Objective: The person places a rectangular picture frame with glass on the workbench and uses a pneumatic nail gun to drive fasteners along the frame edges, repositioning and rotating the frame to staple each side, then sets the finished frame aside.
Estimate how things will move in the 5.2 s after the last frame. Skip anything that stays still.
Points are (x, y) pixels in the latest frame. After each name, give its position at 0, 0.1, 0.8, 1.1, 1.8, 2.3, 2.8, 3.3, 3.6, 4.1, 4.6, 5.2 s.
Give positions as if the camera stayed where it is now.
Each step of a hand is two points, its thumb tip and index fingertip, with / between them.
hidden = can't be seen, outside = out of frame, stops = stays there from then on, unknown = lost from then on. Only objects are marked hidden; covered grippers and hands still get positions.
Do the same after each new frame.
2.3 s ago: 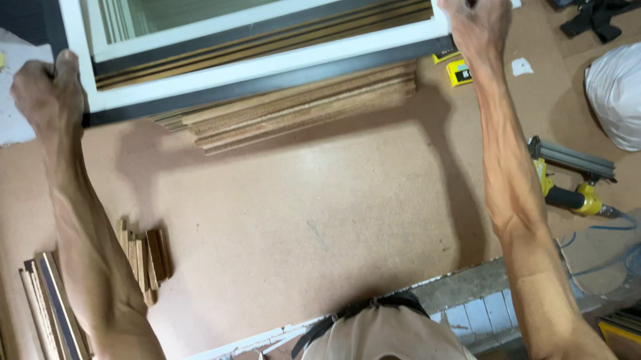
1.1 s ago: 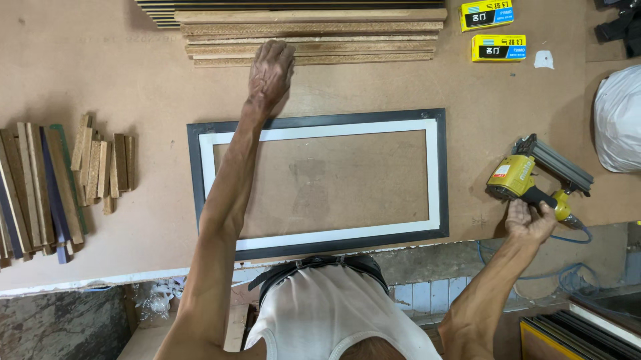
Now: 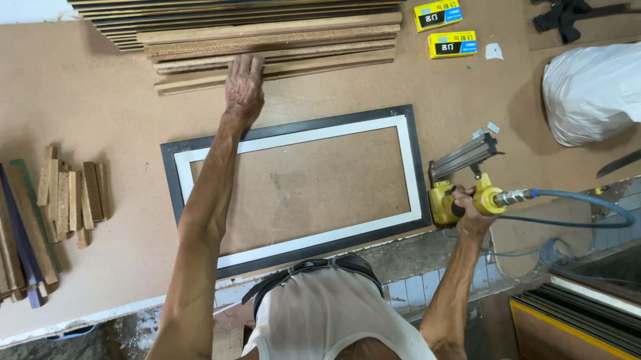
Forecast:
yellow pneumatic nail gun: (464, 187) (465, 187) (465, 188) (466, 190) (464, 192) (437, 167) (406, 154) (406, 156) (376, 161) (344, 161) (336, 168) (251, 178)
long wooden strip: (275, 72) (274, 78) (276, 112) (286, 134) (291, 141) (289, 143) (286, 147) (284, 146) (281, 146) (283, 144) (284, 143) (272, 140)
left hand: (263, 65)/(267, 53) (267, 76)/(269, 66) (301, 108)/(297, 103) (300, 137)/(304, 127) (308, 142)/(309, 131) (331, 138)/(330, 130) (332, 143)/(332, 135) (333, 142)/(332, 136) (329, 143)/(329, 133) (305, 142)/(303, 139) (300, 145)/(299, 137) (236, 153)/(239, 145)
right hand: (463, 195)/(478, 186) (465, 192)/(480, 184) (467, 194)/(489, 185) (467, 194)/(489, 186) (461, 206)/(468, 201) (438, 184)/(444, 179) (411, 167)/(418, 160) (411, 170)/(416, 169) (381, 183)/(388, 178) (358, 180)/(362, 172) (345, 185)/(351, 177) (281, 194)/(285, 187)

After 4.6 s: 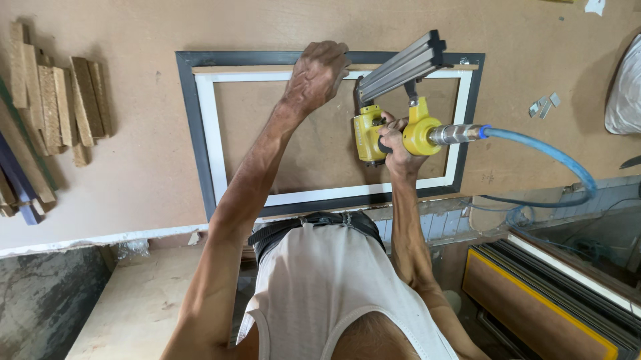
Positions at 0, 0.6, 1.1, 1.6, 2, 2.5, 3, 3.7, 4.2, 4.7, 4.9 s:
yellow pneumatic nail gun: (397, 115) (325, 113) (333, 120) (364, 90) (341, 73) (328, 72) (299, 59) (253, 55) (263, 54) (263, 51) (258, 49)
long wooden strip: (334, 68) (330, 64) (327, 64) (314, 63) stops
short wooden strip: hidden hidden hidden (83, 117) (133, 98) (189, 90) (193, 87) (204, 90) (190, 85) (187, 90) (187, 90)
left hand: (343, 72)/(343, 61) (266, 68)/(272, 58) (268, 67)/(276, 61) (131, 81)/(117, 73) (156, 101)/(146, 93) (200, 97)/(191, 91) (208, 95)/(201, 92) (212, 96)/(203, 93) (197, 87)/(183, 85) unknown
right hand: (388, 131)/(398, 125) (319, 131)/(326, 124) (325, 137)/(332, 136) (367, 106)/(380, 89) (345, 89)/(350, 75) (334, 89)/(336, 86) (315, 77)/(316, 70) (272, 69)/(280, 67) (288, 71)/(292, 67) (282, 65)/(286, 59) (279, 63)/(283, 58)

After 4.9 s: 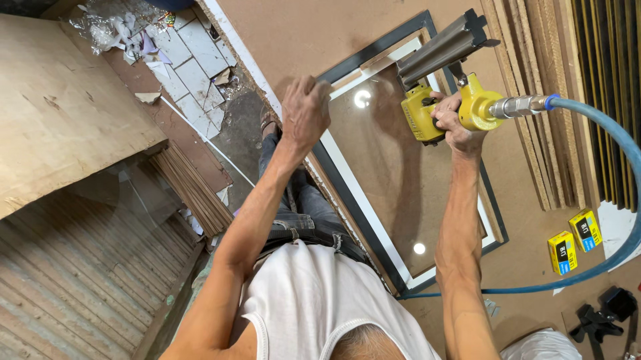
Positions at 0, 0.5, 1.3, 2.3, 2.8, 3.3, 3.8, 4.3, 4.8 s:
black and white picture frame with glass: (401, 158) (401, 158) (401, 158) (407, 170) (434, 101) (540, 250) (395, 182) stops
yellow pneumatic nail gun: (446, 92) (441, 97) (392, 108) (457, 326) (441, 342) (451, 323) (448, 335) (449, 347) (444, 342)
long wooden strip: (462, 137) (462, 137) (462, 137) (456, 146) (502, 154) (483, 291) (342, 225) stops
long wooden strip: hidden hidden hidden hidden hidden hidden (509, 120) (504, 126) (488, 125)
short wooden strip: (391, 50) (391, 50) (391, 50) (383, 51) (482, 163) (627, 327) (436, 297) stops
short wooden strip: (334, 86) (335, 80) (336, 84) (316, 75) (366, 137) (419, 203) (474, 271) stops
left hand: (325, 82)/(327, 78) (332, 85)/(332, 82) (336, 88)/(335, 82) (330, 69)/(335, 47) (452, 36)/(487, 5) (563, 283)/(563, 280) (491, 220)/(508, 229) (515, 137)/(520, 137) (498, 130)/(501, 131)
right hand: (442, 112)/(449, 113) (434, 117)/(441, 117) (391, 131)/(394, 133) (457, 343)/(456, 343) (441, 354)/(438, 357) (449, 330)/(468, 335) (445, 339)/(467, 342) (452, 350)/(462, 357) (444, 348)/(452, 352)

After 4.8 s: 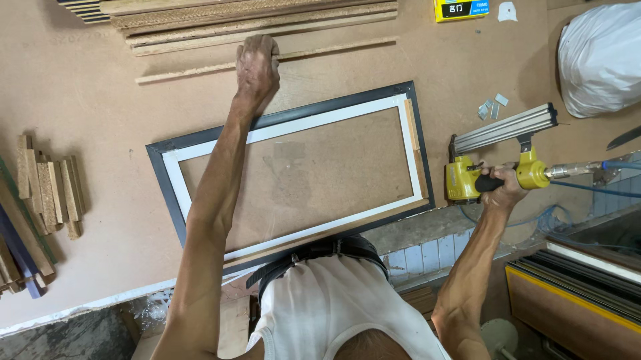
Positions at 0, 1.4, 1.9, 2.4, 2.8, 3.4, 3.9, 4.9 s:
yellow pneumatic nail gun: (496, 163) (493, 164) (492, 165) (489, 165) (432, 135) (423, 131) (420, 135) (356, 146)
long wooden strip: (268, 60) (282, 124) (282, 126) (279, 125) (278, 127) (275, 133) (275, 132) (293, 125)
left hand: (277, 50)/(279, 48) (289, 126)/(293, 116) (369, 106)/(370, 98) (370, 102)/(370, 96) (369, 103)/(371, 99) (367, 104)/(372, 101) (370, 103)/(375, 97) (287, 124)/(289, 121)
right hand: (501, 167)/(512, 159) (499, 169)/(504, 166) (495, 171)/(500, 168) (489, 178)/(503, 162) (431, 149)/(442, 141) (422, 145)/(427, 140) (416, 151)/(424, 145) (357, 162)/(361, 154)

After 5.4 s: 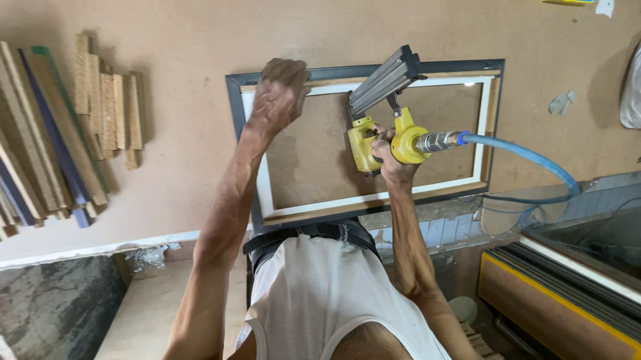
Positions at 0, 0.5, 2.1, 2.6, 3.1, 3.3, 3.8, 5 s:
yellow pneumatic nail gun: (389, 123) (342, 124) (356, 88) (352, 93) (356, 96) (355, 94) (304, 79) (297, 81)
long wooden strip: (373, 79) (371, 79) (355, 67) stops
short wooden strip: hidden hidden hidden (204, 132) (240, 109) stops
left hand: (306, 87)/(308, 76) (281, 87)/(291, 77) unknown
right hand: (379, 142)/(384, 142) (339, 143)/(347, 134) (359, 97)/(363, 89) (361, 107)/(360, 88) (366, 111)/(369, 106) (365, 108)/(368, 104) (325, 88)/(330, 84) (319, 88)/(327, 84)

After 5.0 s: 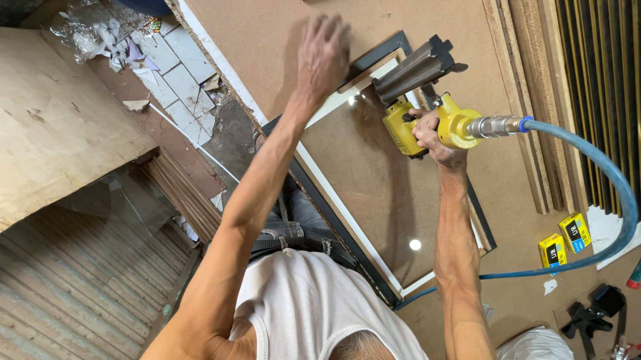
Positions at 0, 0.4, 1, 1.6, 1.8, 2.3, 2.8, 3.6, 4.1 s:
black and white picture frame with glass: (381, 170) (381, 170) (381, 170) (381, 170) (381, 170) (381, 170) (380, 166) (417, 184) outside
yellow pneumatic nail gun: (426, 107) (426, 106) (426, 104) (371, 130) (369, 128) (372, 131) (462, 288) (466, 337) hidden
long wooden strip: (339, 218) (339, 218) (339, 218) (339, 218) (339, 218) (339, 218) (336, 217) (356, 252) outside
long wooden strip: (444, 150) (444, 150) (444, 150) (444, 150) (444, 150) (444, 150) (443, 153) (496, 167) outside
short wooden strip: (421, 283) (421, 283) (421, 283) (421, 283) (421, 283) (421, 283) (420, 285) (418, 288) outside
short wooden strip: (478, 253) (478, 253) (478, 253) (478, 253) (478, 253) (478, 253) (477, 261) (475, 274) outside
short wooden strip: (374, 68) (374, 68) (374, 68) (374, 68) (374, 68) (374, 68) (363, 66) (429, 78) outside
short wooden strip: hidden (321, 23) (316, 102) (315, 104) (315, 104) (316, 103) (320, 114) (328, 137) outside
left hand: (348, 32)/(350, 19) (309, 27)/(310, 15) (307, 112)/(309, 102) (314, 108)/(309, 104) (313, 108)/(308, 105) (313, 109)/(309, 105) (314, 92)/(315, 76) (372, 135)/(376, 89) outside
right hand: (422, 129)/(430, 133) (426, 127)/(433, 128) (427, 125)/(434, 125) (375, 154)/(376, 155) (373, 151)/(375, 154) (377, 156)/(379, 156) (461, 302)/(472, 302) (358, 285)/(360, 273) (403, 13)/(418, 1)

